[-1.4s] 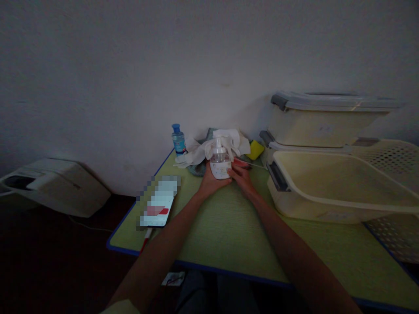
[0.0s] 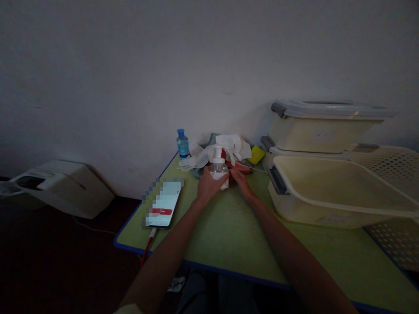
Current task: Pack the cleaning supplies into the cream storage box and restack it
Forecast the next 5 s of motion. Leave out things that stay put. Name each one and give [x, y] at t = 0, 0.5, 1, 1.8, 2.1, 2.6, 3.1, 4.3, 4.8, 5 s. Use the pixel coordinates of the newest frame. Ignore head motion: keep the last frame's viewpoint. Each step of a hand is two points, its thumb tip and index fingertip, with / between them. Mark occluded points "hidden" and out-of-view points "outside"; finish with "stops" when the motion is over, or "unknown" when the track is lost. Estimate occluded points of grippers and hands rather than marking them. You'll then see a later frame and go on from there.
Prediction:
clear pump bottle: [219, 173] [204, 164] [201, 162] [200, 166] stops
white disposable gloves: [233, 147] [233, 147] [233, 147] [233, 147] [237, 144] [238, 150] [236, 137] [235, 174] [233, 184] [238, 182]
gray-green cleaning cloth: [213, 139] [213, 139] [213, 139] [213, 139] [213, 139] [213, 139] [253, 142] [236, 147] [236, 147] [231, 153]
left hand: [228, 174]/[214, 168] [211, 170]/[193, 161] [207, 168]/[193, 160] [242, 154]/[241, 135] [241, 157]/[242, 143] [236, 156]/[241, 153] [235, 139]/[237, 137] [228, 174]/[234, 166] [230, 178]/[238, 169] [230, 179]/[237, 175]
right hand: [231, 170]/[228, 174] [230, 170]/[226, 174] [229, 170]/[226, 174] [233, 169]/[229, 172] [232, 171]/[228, 174] [231, 173]/[229, 175] [230, 172]/[229, 176] [238, 178]/[236, 167] [239, 167]/[235, 161] [234, 154]/[232, 147]

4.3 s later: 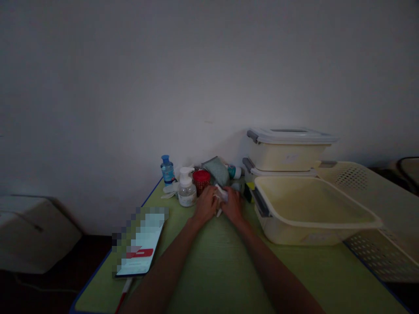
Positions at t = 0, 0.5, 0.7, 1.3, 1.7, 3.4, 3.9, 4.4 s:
white disposable gloves: [221, 197] [219, 208] [223, 206] [224, 204] [222, 205] [219, 192] [234, 196] [234, 196]
white bottle with teal label: [234, 172] [234, 172] [234, 172] [221, 168] [223, 171] [220, 152] [201, 161] [218, 190]
gray-green cleaning cloth: [217, 170] [217, 170] [214, 177] [235, 181] stops
left hand: [214, 198]/[219, 189] [217, 202]/[223, 191] [216, 203]/[223, 198] [216, 203]/[224, 198] [217, 202]/[224, 198] [223, 199]/[225, 200] [217, 186]/[221, 185] [205, 179]/[220, 184]
right hand: [224, 201]/[221, 189] [224, 190]/[220, 184] [219, 176]/[216, 170] [218, 171]/[221, 163] [225, 173]/[224, 166] [211, 155]/[224, 146] [190, 168]/[205, 153] [204, 195]/[218, 183]

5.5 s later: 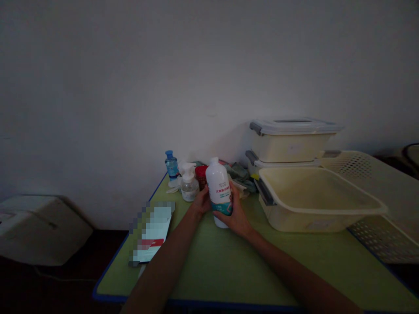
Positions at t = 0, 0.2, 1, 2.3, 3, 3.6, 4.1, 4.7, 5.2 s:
white bottle with teal label: [219, 193] [219, 191] [218, 192] [216, 192] [211, 192] [212, 193] [212, 193] [213, 192] [214, 185]
right hand: [215, 211]/[229, 181] [214, 210]/[228, 181] [212, 210]/[227, 183] [210, 211]/[224, 183] [204, 226]/[223, 189] [204, 225]/[223, 189] [204, 226]/[223, 189] [207, 226]/[224, 193] [212, 222]/[229, 184]

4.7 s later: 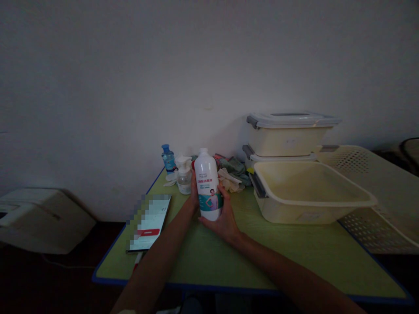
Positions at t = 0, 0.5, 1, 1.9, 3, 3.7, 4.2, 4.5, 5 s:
white bottle with teal label: [208, 185] [207, 177] [226, 148] [308, 172] [291, 188] [290, 192] stops
left hand: [194, 168]/[215, 171] [184, 156]/[215, 160] [190, 139]/[232, 131] [291, 184]/[290, 153] [280, 201]/[279, 186] [278, 202]/[274, 188] [278, 199]/[276, 187] stops
right hand: [201, 217]/[219, 186] [205, 213]/[222, 176] [239, 191]/[255, 148] [342, 193]/[336, 164] [319, 193]/[298, 179] [315, 199]/[296, 183] [316, 201]/[295, 184] [317, 200]/[294, 183] [315, 198]/[295, 184]

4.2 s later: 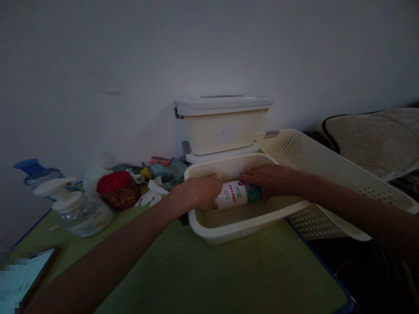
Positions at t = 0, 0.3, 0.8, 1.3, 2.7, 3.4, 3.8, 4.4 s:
right hand: [261, 196]/[240, 180] [261, 194]/[238, 179] [259, 192]/[240, 180] [258, 196]/[241, 180] [262, 195]/[254, 182] stops

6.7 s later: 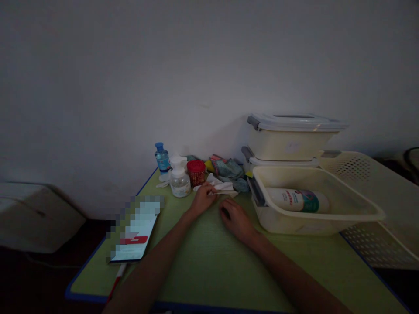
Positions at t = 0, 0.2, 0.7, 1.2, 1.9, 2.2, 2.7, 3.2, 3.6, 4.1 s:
white disposable gloves: [219, 186] [216, 182] [212, 188] [212, 191] [219, 195] [218, 195] [221, 195] [218, 188] [222, 190] [221, 193]
left hand: [215, 195]/[216, 194] [210, 185]/[208, 185] [208, 180]/[207, 181] [205, 182]/[201, 183] [218, 192]/[215, 186] [214, 194]/[213, 187] [217, 193]/[215, 190] [220, 192]/[219, 184] [216, 195]/[217, 181] [204, 190]/[205, 171]
right hand: [223, 210]/[219, 213] [223, 210]/[219, 211] [228, 206]/[223, 197] [226, 208]/[222, 205] [222, 212]/[217, 211] [226, 211]/[220, 202] [227, 209]/[228, 190] [227, 205]/[222, 188] [219, 211]/[216, 197] [219, 212]/[216, 199]

